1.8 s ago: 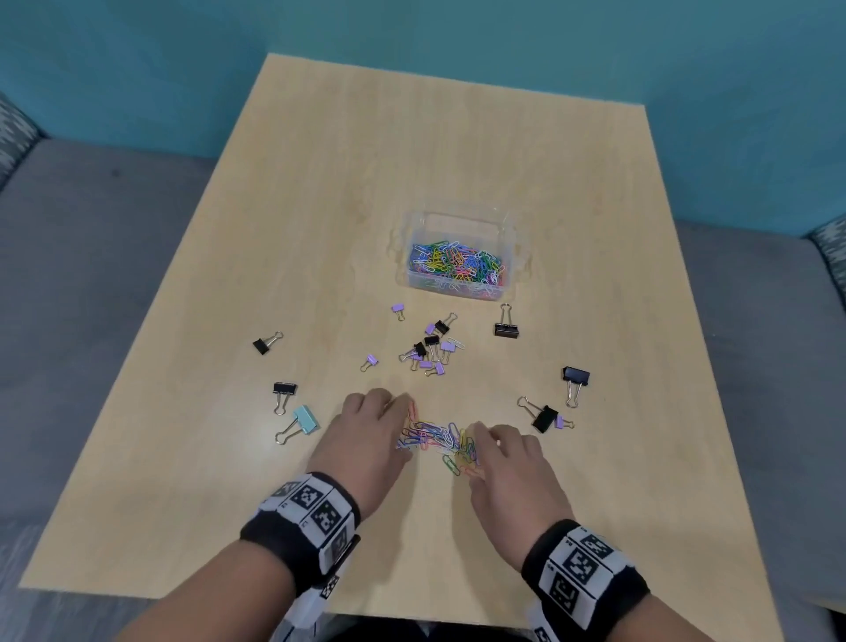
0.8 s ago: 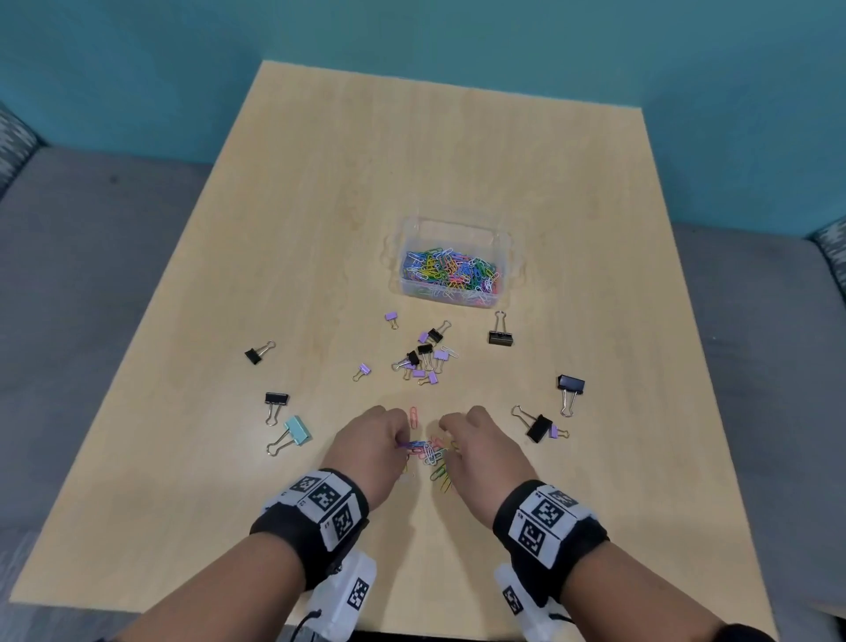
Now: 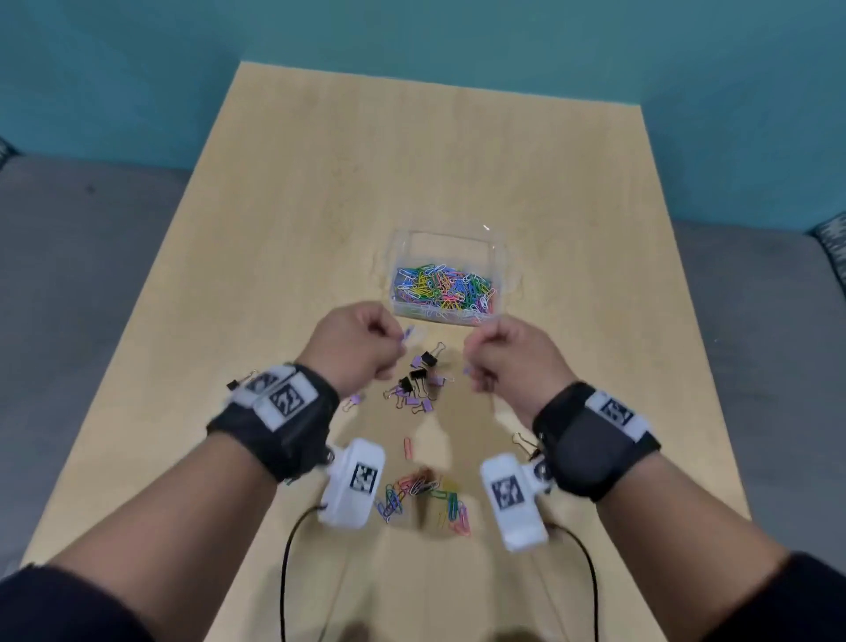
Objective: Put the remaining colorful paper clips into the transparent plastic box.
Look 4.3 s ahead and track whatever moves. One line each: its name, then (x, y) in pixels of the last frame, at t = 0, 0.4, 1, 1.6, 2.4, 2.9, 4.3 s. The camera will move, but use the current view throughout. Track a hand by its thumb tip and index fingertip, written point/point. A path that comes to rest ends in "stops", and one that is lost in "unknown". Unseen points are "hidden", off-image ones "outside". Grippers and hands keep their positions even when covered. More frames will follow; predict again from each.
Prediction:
colorful paper clips: (423, 499) (423, 499) (414, 493) (420, 482) (418, 494) (418, 494) (420, 487)
left hand: (396, 356)/(396, 348) (393, 295)/(407, 276) (386, 491)/(386, 493) (389, 486)/(402, 478) (379, 483)/(369, 487) (422, 283)/(419, 263) (402, 493)/(408, 484)
right hand: (476, 362)/(472, 354) (489, 281)/(489, 273) (446, 499)/(442, 504) (450, 489)/(434, 474) (479, 479)/(478, 474) (491, 278)/(493, 252) (442, 493)/(425, 477)

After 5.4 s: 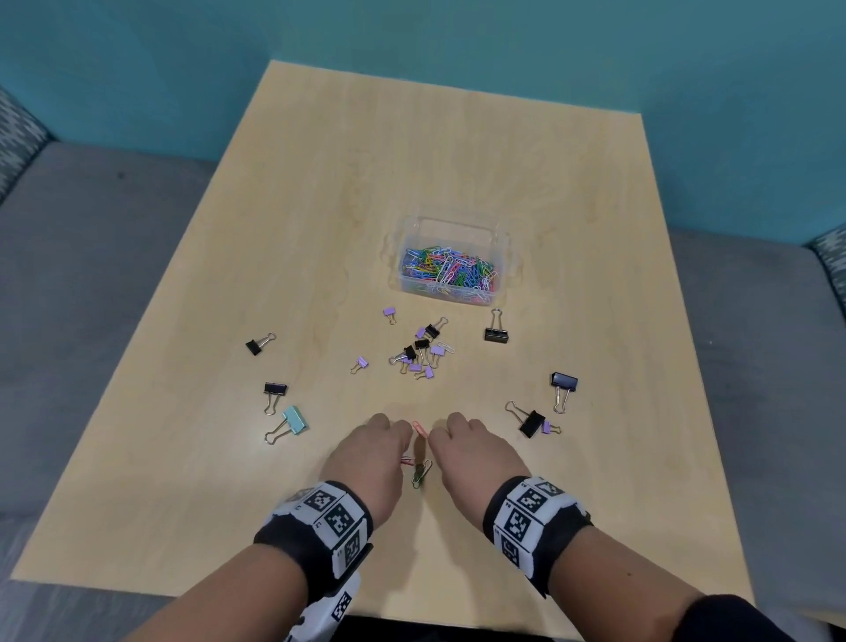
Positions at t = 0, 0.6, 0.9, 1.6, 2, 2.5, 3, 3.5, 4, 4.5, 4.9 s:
left hand: (380, 453)/(397, 450) (383, 455)/(400, 453) (379, 457)/(394, 452) (415, 268)/(422, 242) (350, 460)/(379, 429) (367, 518)/(394, 478) (387, 463)/(389, 464) (401, 461)/(416, 457) (395, 460)/(406, 443) (388, 457)/(398, 459) (398, 369)/(396, 360)
right hand: (465, 469)/(442, 438) (461, 466)/(442, 434) (460, 464)/(444, 444) (496, 271)/(485, 257) (484, 382)/(458, 356) (474, 508)/(451, 480) (455, 466)/(450, 462) (445, 463)/(432, 449) (464, 462)/(446, 455) (468, 466)/(458, 463) (478, 375)/(477, 372)

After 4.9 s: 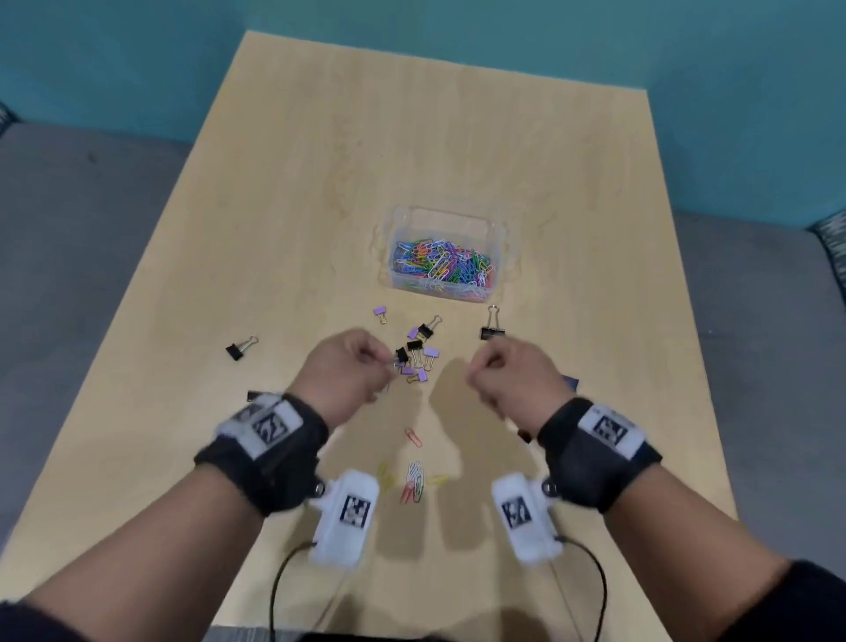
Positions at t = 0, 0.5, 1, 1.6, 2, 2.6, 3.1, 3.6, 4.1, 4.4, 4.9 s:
colorful paper clips: (414, 482) (414, 482) (414, 482) (414, 482) (414, 482) (406, 470) (449, 489) hidden hidden hidden hidden
left hand: (388, 376)/(386, 368) (385, 351)/(387, 346) (388, 465)/(378, 467) (376, 470)/(390, 467) (368, 478)/(375, 477) (385, 487)/(384, 486) (378, 496)/(381, 494) (401, 451)/(385, 460) (412, 459)/(412, 451) (398, 458)/(403, 450) (424, 488)/(410, 490)
right hand: (474, 381)/(473, 379) (486, 349)/(475, 345) (429, 485)/(428, 467) (454, 482)/(433, 464) (439, 483)/(430, 485) (430, 472)/(430, 470) (470, 484)/(458, 474) (446, 480)/(452, 482) (453, 483)/(448, 485) (462, 475)/(441, 466) (449, 429)/(445, 433)

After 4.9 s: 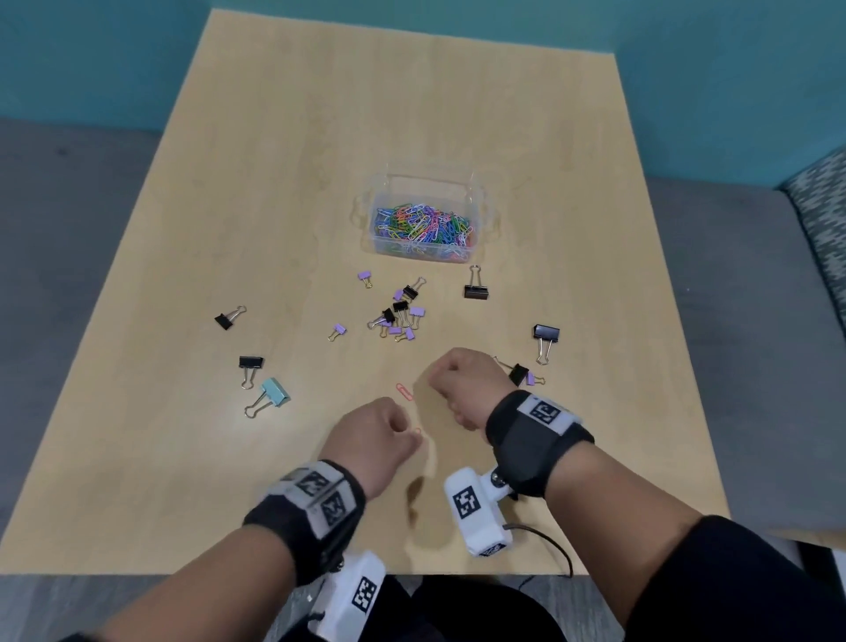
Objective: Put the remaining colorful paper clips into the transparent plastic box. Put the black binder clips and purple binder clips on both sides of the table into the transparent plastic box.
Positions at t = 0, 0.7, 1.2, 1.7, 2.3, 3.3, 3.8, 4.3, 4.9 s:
large black binder clip: (546, 335) (546, 335) (546, 335) (546, 335) (546, 335) (546, 335) (539, 325) (526, 292) (564, 315)
large black binder clip: (476, 290) (476, 290) (476, 290) (476, 290) (476, 290) (476, 290) (476, 290) (476, 290) (540, 301)
small black binder clip: (226, 320) (226, 320) (226, 320) (226, 320) (226, 320) (226, 320) (225, 320) (225, 319) (220, 342)
left hand: (417, 434)/(404, 436) (349, 407)/(358, 390) (366, 275)/(371, 268) (403, 188)/(410, 178) (357, 358)/(383, 350) (369, 352)/(372, 351) (368, 200)/(370, 192) (222, 324)/(198, 304) (219, 332)/(229, 332)
right hand: (438, 378)/(434, 381) (400, 385)/(415, 382) (418, 404)/(397, 394) (443, 370)/(439, 355) (458, 200)/(448, 213) (555, 358)/(563, 336) (537, 326)/(544, 329) (517, 276)/(515, 279) (481, 290)/(498, 293)

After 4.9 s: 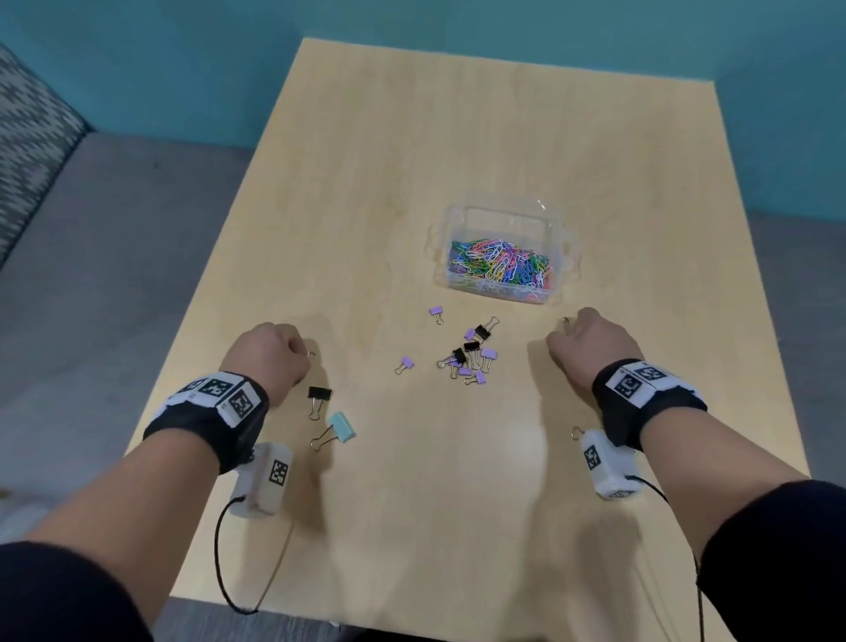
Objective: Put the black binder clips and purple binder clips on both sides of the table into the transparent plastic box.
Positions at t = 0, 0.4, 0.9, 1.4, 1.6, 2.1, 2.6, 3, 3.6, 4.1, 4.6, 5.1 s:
large black binder clip: (661, 378) (701, 407) hidden hidden hidden (679, 455) hidden hidden hidden hidden (543, 225) (543, 225)
large black binder clip: (632, 360) (712, 386) hidden hidden hidden hidden hidden hidden hidden hidden (531, 233) (531, 233)
large black binder clip: (592, 442) (592, 442) (592, 442) (592, 442) (592, 442) (592, 442) (588, 443) (621, 435) (531, 214) (509, 215) stops
small black binder clip: (296, 375) (294, 400) (282, 412) (270, 424) (256, 419) hidden hidden hidden (464, 224) stops
medium black binder clip: (319, 396) (319, 396) (319, 396) (319, 396) (319, 396) (323, 393) (387, 290) (430, 261) (487, 222) stops
teal binder clip: (341, 426) (341, 426) (347, 431) (270, 376) (252, 386) hidden hidden hidden (501, 222) stops
small purple binder clip: (620, 440) (620, 440) (644, 451) (654, 445) (658, 442) (669, 435) hidden hidden hidden (482, 214) stops
small purple binder clip: (407, 363) (407, 363) (407, 363) (407, 363) (407, 363) (407, 363) (407, 363) (407, 363) (407, 363) (414, 361) (414, 331) (413, 300)
small black binder clip: (482, 332) (482, 332) (482, 332) (482, 332) (482, 332) (482, 332) (482, 332) (482, 332) (482, 332) (482, 332) (480, 332) (563, 303)
left hand: (292, 360)/(302, 360) (294, 370)/(299, 364) (362, 435)/(335, 430) (271, 375)/(301, 370) (255, 379)/(280, 368) (352, 391)/(307, 394) (407, 270)/(394, 283) (510, 195)/(498, 182) (427, 311)/(412, 302) (408, 355)/(413, 351) (427, 329)/(432, 332) (421, 286)/(422, 285)
right hand: (558, 336)/(577, 341) (718, 385)/(698, 377) (632, 450)/(631, 436) (633, 442)/(651, 453) (655, 416)/(658, 432) (663, 399)/(654, 415) (574, 453)/(600, 438) (610, 442)/(638, 434) (540, 203)/(549, 190) (520, 211)/(516, 209) (512, 338)/(486, 324) (559, 311)/(549, 293)

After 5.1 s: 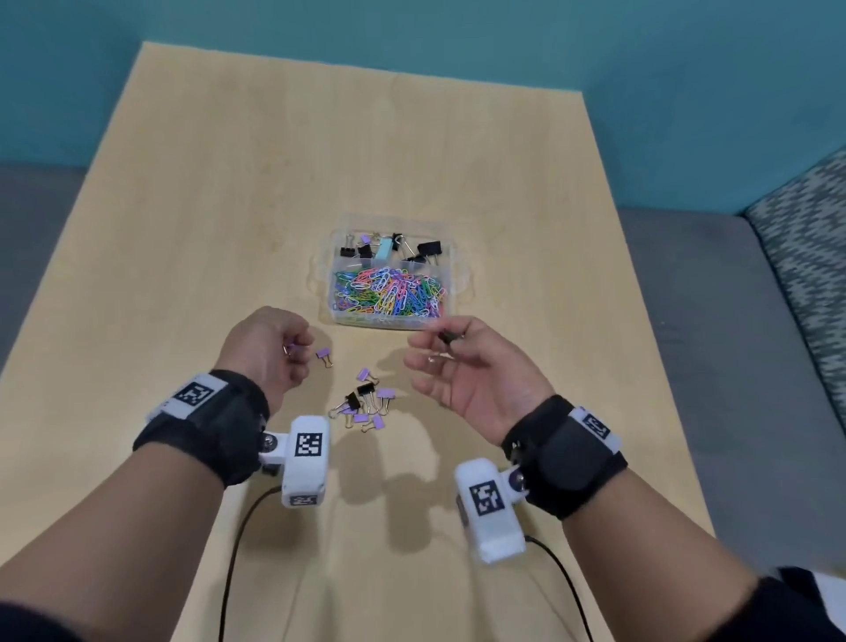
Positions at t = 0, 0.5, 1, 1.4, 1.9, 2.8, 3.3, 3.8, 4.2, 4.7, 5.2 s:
small black binder clip: (366, 389) (366, 389) (384, 390) (388, 395) (388, 395) hidden hidden (458, 378) (465, 354) (474, 324) (483, 294)
small black binder clip: (353, 401) (353, 401) (353, 401) (353, 401) (355, 402) hidden hidden (295, 352) hidden hidden hidden
small purple binder clip: (386, 393) (386, 393) hidden hidden hidden hidden hidden (470, 396) (477, 371) (485, 340) (493, 309)
small purple binder clip: (378, 422) (378, 422) (378, 422) (378, 422) (378, 422) (378, 422) (378, 422) (378, 422) (384, 420) (427, 355) (473, 285)
left hand: (298, 330)/(298, 330) (327, 336)/(322, 334) (315, 355)/(324, 360) (307, 389)/(321, 371) (369, 407)/(341, 401) (360, 421)/(326, 409) (351, 405)/(350, 390) (293, 346)/(306, 348) (360, 231)/(375, 234) (355, 281)/(359, 288) (359, 368)/(366, 368)
right hand: (442, 350)/(432, 329) (390, 387)/(405, 387) (391, 401)/(397, 390) (389, 401)/(396, 393) (444, 396)/(445, 403) (379, 395)/(388, 386) (383, 395)/(390, 387) (452, 350)/(449, 360) (379, 427)/(377, 412) (386, 416)/(372, 399) (465, 275)/(461, 278)

